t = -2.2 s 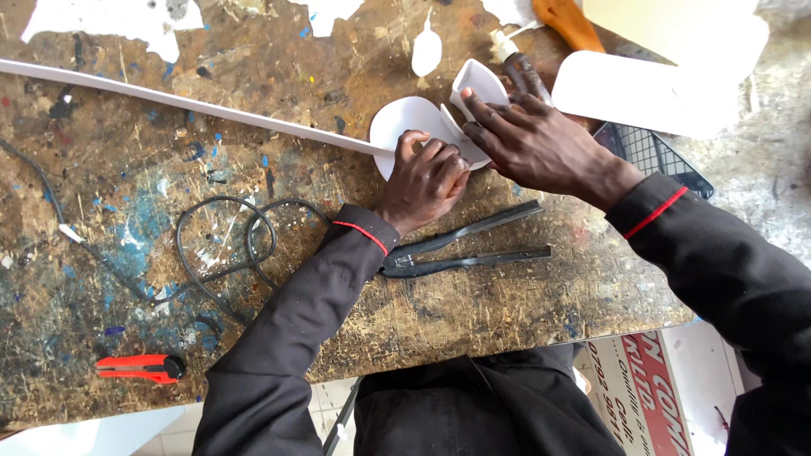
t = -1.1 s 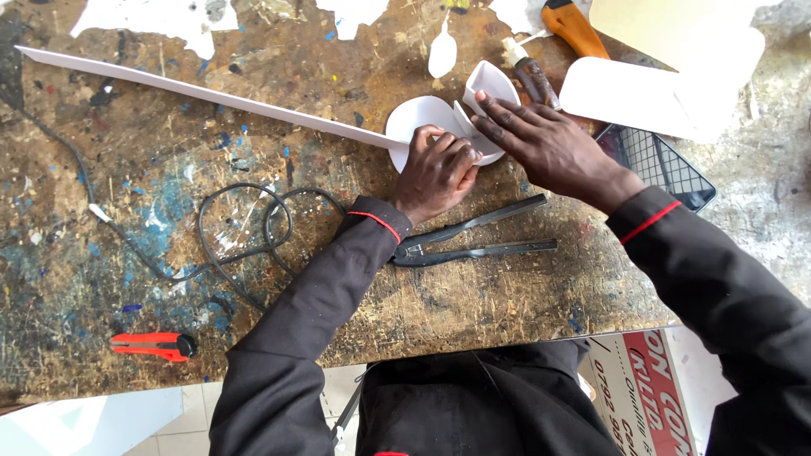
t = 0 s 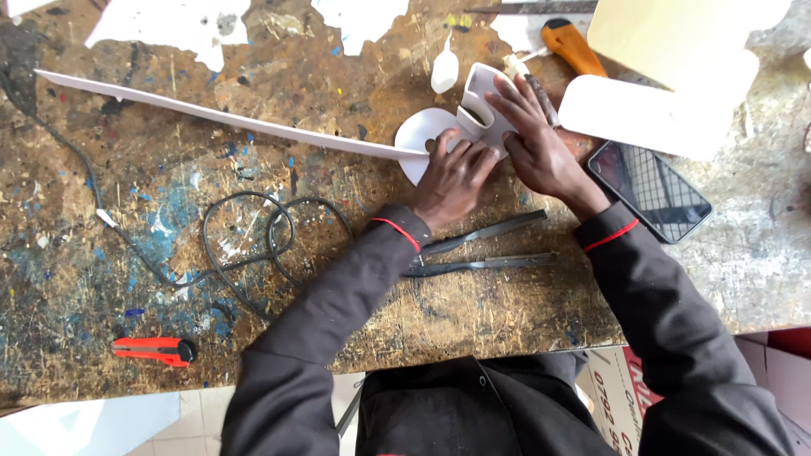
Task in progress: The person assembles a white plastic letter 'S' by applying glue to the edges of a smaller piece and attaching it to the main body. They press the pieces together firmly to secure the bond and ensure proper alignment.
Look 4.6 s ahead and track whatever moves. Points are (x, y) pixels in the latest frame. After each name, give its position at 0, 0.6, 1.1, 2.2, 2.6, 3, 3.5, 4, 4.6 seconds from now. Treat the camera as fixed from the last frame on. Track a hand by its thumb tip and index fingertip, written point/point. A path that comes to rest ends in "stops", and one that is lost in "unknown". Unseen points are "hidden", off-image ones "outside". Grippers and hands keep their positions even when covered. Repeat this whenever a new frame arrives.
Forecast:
long white plastic strip: (231, 119) (223, 163) (219, 173) (227, 115) (242, 82) (245, 80) (246, 74) (258, 79) (250, 67)
small white glue bottle: (445, 70) (445, 70) (445, 70) (445, 70) (445, 70) (445, 70) (445, 70) (445, 70) (491, 38)
left hand: (470, 171)/(498, 149) (449, 179)/(447, 168) (431, 179)/(447, 171) (439, 168)/(456, 157) (444, 167)/(456, 162) (446, 162)/(455, 163) (454, 163)/(454, 162) (453, 167)/(457, 161) (456, 173)/(457, 166)
right hand: (511, 137)/(488, 94) (513, 119)/(459, 106) (491, 143)/(481, 148) (491, 148)/(482, 154) (490, 148)/(482, 155) (490, 149)/(478, 154) (491, 149)/(476, 153) (475, 73)/(472, 41) (478, 55)/(477, 16)

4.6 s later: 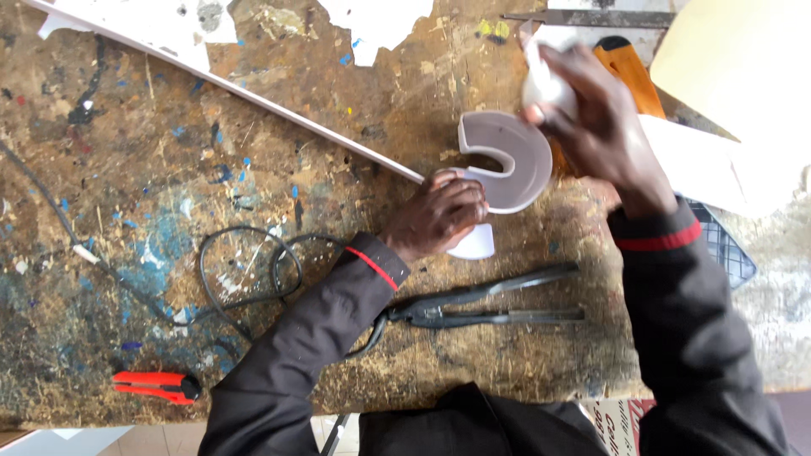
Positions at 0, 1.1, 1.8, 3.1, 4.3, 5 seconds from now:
long white plastic strip: (241, 92) (290, 99) (299, 100) (252, 92) (219, 106) (220, 117)
small white glue bottle: (545, 86) (537, 156) (534, 159) (635, 74) (482, 67) (482, 67)
right hand: (528, 112)/(529, 55) (523, 169)/(521, 148) (524, 170)/(517, 153) (624, 77)/(656, 51) (506, 216)/(507, 214) (504, 217)/(509, 217)

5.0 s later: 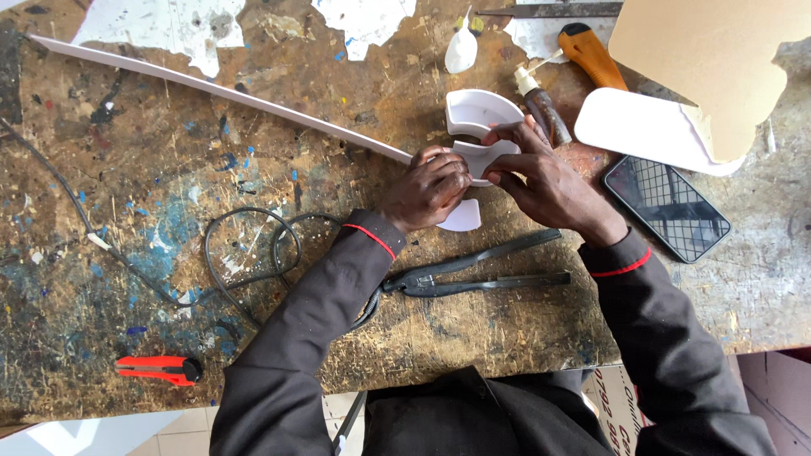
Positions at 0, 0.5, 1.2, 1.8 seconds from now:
long white plastic strip: (231, 95) (249, 81) (241, 102) (247, 107)
right hand: (486, 178)/(491, 180) (485, 181)/(492, 182) (492, 178)/(488, 181) (467, 132)/(445, 104)

